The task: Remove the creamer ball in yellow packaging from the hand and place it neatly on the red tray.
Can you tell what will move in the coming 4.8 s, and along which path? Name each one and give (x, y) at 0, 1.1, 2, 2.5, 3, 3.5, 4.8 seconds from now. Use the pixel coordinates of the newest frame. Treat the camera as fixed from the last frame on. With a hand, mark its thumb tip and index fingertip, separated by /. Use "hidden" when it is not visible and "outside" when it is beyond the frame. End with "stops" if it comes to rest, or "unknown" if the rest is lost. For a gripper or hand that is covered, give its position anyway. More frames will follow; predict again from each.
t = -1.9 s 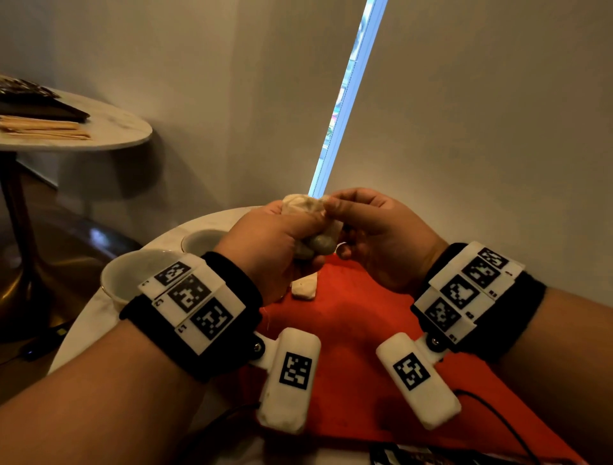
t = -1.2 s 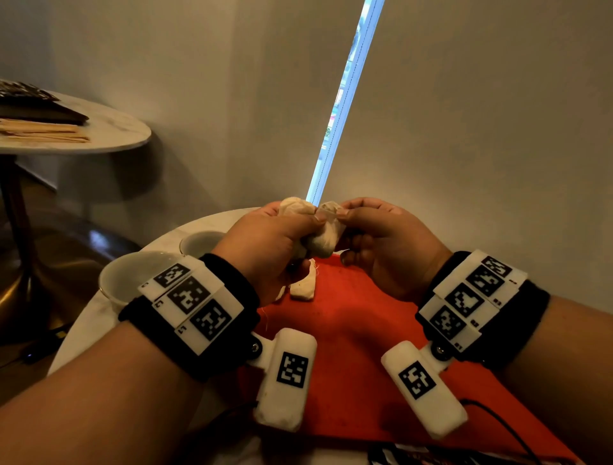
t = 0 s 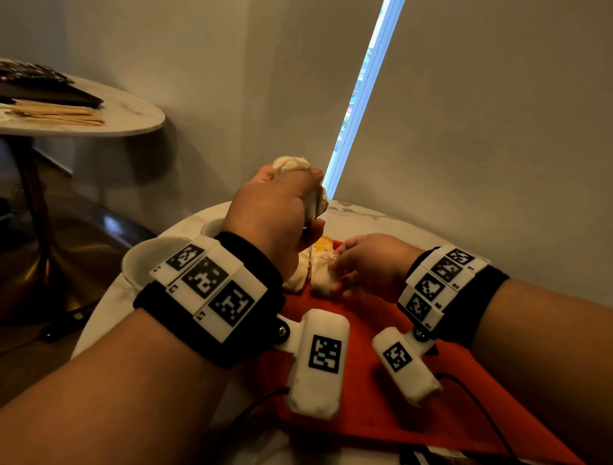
cream tea bag: hidden (335, 202) (351, 226) (356, 222) (325, 284) stops
cream tea bag: hidden hidden hidden (306, 178) (312, 183) (319, 187) (361, 224)
left hand: (320, 171)/(312, 167) (328, 200)/(348, 182) (348, 209)/(373, 214) (295, 168)/(300, 152) (301, 169)/(299, 153) (310, 175)/(311, 162) (337, 188)/(341, 194)
right hand: (335, 272)/(334, 264) (356, 197)/(348, 216) (353, 221)/(357, 220) (363, 221)/(364, 218) (334, 281)/(330, 271) (337, 262)/(339, 260) (362, 212)/(359, 205)

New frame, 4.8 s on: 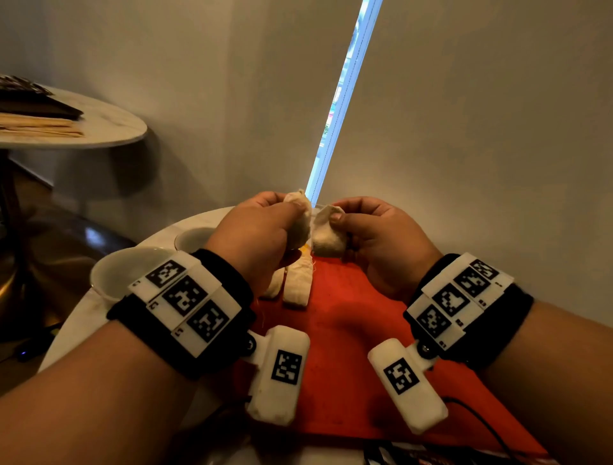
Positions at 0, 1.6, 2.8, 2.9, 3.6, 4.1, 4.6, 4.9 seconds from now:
cream tea bag: (328, 231) (266, 285) stops
cream tea bag: (298, 219) (268, 192) (299, 214) (309, 218) (325, 228) (297, 284) (292, 289) (296, 290)
left hand: (305, 197)/(309, 203) (278, 177)/(285, 171) (306, 195)/(311, 196) (312, 204)/(317, 206) (303, 215)/(309, 213) (270, 195)/(275, 178) (274, 194)/(277, 181) (275, 195)/(276, 181)
right hand: (331, 220)/(328, 213) (275, 271)/(272, 270) (329, 184)/(316, 209) (321, 200)/(320, 208) (333, 225)/(331, 220) (310, 283)/(304, 276) (305, 282)/(301, 278) (304, 259)/(306, 261)

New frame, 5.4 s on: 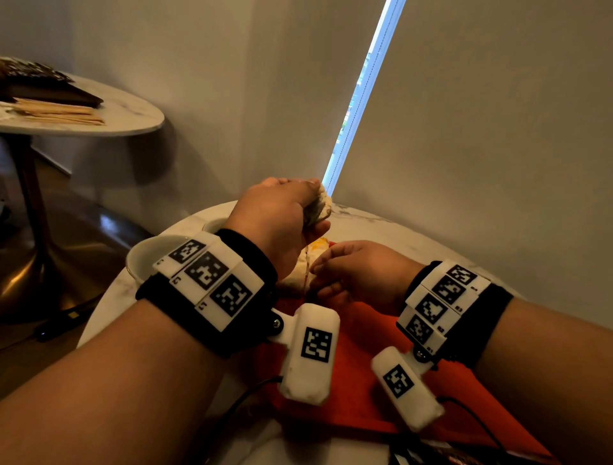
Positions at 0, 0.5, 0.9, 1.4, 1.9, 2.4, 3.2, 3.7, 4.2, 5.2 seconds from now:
cream tea bag: (320, 206) (331, 220) (338, 220) (343, 237) (345, 234) (348, 233) (293, 272) (286, 275) (290, 280) (290, 280)
cream tea bag: hidden hidden hidden hidden hidden (302, 168) (311, 197) (314, 199) (339, 218) (329, 269)
left hand: (315, 180)/(318, 186) (324, 209)/(336, 205) (334, 202)/(339, 207) (352, 207)/(349, 206) (347, 211)/(351, 221) (290, 148)/(289, 151) (305, 174)/(302, 177) (307, 177)/(304, 182) (331, 195)/(333, 201) (296, 167)/(300, 166)
right hand: (319, 272)/(314, 272) (339, 217)/(340, 222) (356, 221)/(354, 218) (357, 215)/(350, 212) (350, 224)/(354, 218) (359, 232)/(356, 217) (303, 240)/(307, 244) (289, 282)/(287, 283) (357, 208)/(343, 219) (340, 261)/(336, 256)

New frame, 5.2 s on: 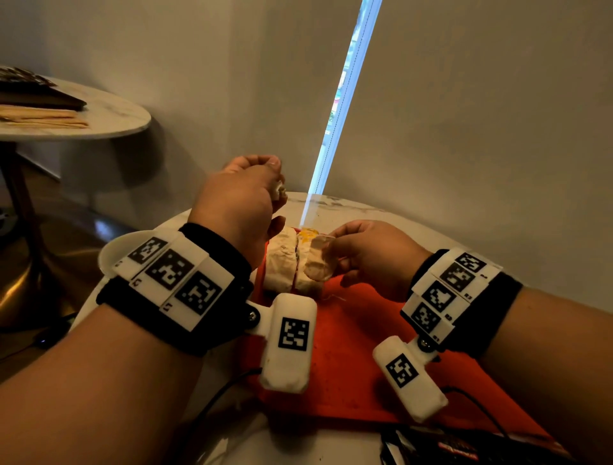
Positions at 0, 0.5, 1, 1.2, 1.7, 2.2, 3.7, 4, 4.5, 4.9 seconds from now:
cream tea bag: (317, 261) (308, 273) (307, 277) (307, 277) (307, 277) (307, 277) hidden hidden hidden hidden
cream tea bag: (279, 192) (277, 197) (279, 189) (287, 182) (320, 198) (330, 210) (312, 265) (279, 266) (273, 272) (273, 272)
cream tea bag: hidden hidden hidden hidden hidden hidden (260, 199) (269, 216) stops
left hand: (277, 158)/(281, 157) (281, 162)/(282, 165) (279, 187)/(281, 185) (290, 187)/(297, 183) (313, 185)/(326, 195) (327, 197)/(336, 208) (258, 160)/(270, 167) (277, 166)/(289, 184) stops
right hand: (329, 252)/(325, 248) (315, 267)/(317, 265) (311, 263)/(306, 270) (318, 259)/(310, 265) (325, 209)/(331, 177) (339, 203)/(334, 207) (323, 263)/(317, 257) (289, 275)/(287, 273) (301, 249)/(301, 250) (301, 254)/(308, 273)

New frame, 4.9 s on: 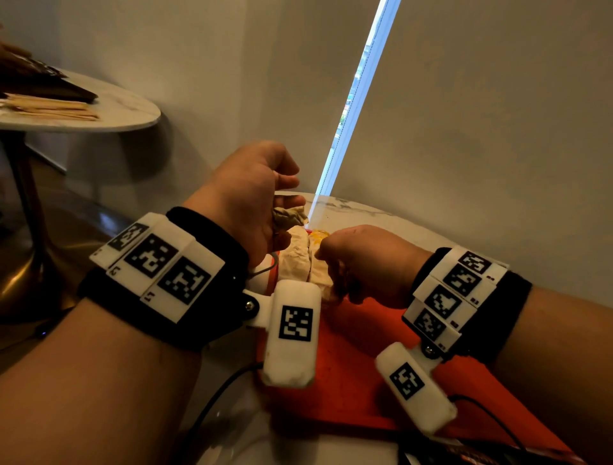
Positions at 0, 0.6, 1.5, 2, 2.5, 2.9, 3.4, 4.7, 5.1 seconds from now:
cream tea bag: (288, 217) (289, 219) (329, 245) (349, 250) (343, 237) (335, 283) (325, 289) stops
left hand: (295, 170)/(306, 187) (293, 174)/(304, 189) (323, 199)/(334, 212) (370, 237)/(365, 238) (348, 230)/(352, 227) (320, 186)/(322, 191) (318, 190)/(326, 199) (310, 185)/(319, 192) (309, 183)/(320, 193)
right hand: (316, 256)/(323, 275) (300, 271)/(285, 272) (345, 245)/(338, 238) (357, 235)/(354, 232) (350, 234)/(354, 228) (345, 273)/(338, 271) (324, 271)/(329, 274) (340, 197)/(337, 244) (338, 187)/(333, 235)

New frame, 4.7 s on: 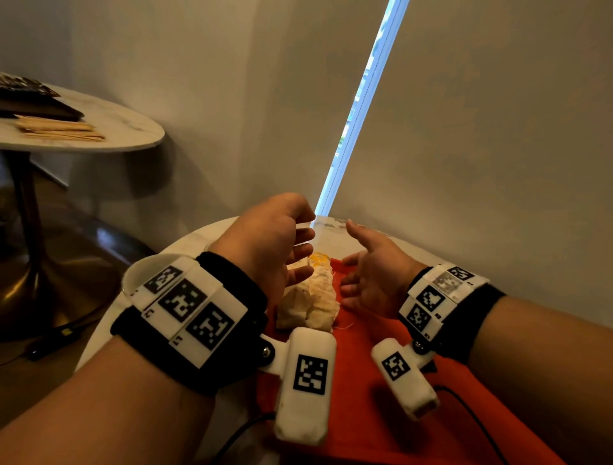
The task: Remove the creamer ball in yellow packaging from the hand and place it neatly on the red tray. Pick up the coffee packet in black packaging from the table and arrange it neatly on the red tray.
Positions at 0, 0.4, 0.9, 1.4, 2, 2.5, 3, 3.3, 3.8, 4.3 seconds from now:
bunch of black coffee packets: hidden hidden hidden hidden outside outside outside outside outside (531, 356)
left hand: (311, 214)/(320, 221) (310, 212)/(320, 221) (310, 214)/(319, 220) (310, 215)/(321, 221) (321, 220)/(325, 224) (423, 250)/(418, 254) (492, 285)/(499, 298) (506, 302)/(510, 318) (588, 290)/(556, 368) (555, 324)/(578, 334)
right hand: (340, 223)/(336, 268) (338, 213)/(332, 258) (352, 216)/(341, 263) (307, 252)/(289, 307) (544, 277)/(473, 306) outside/(591, 464) outside outside outside outside

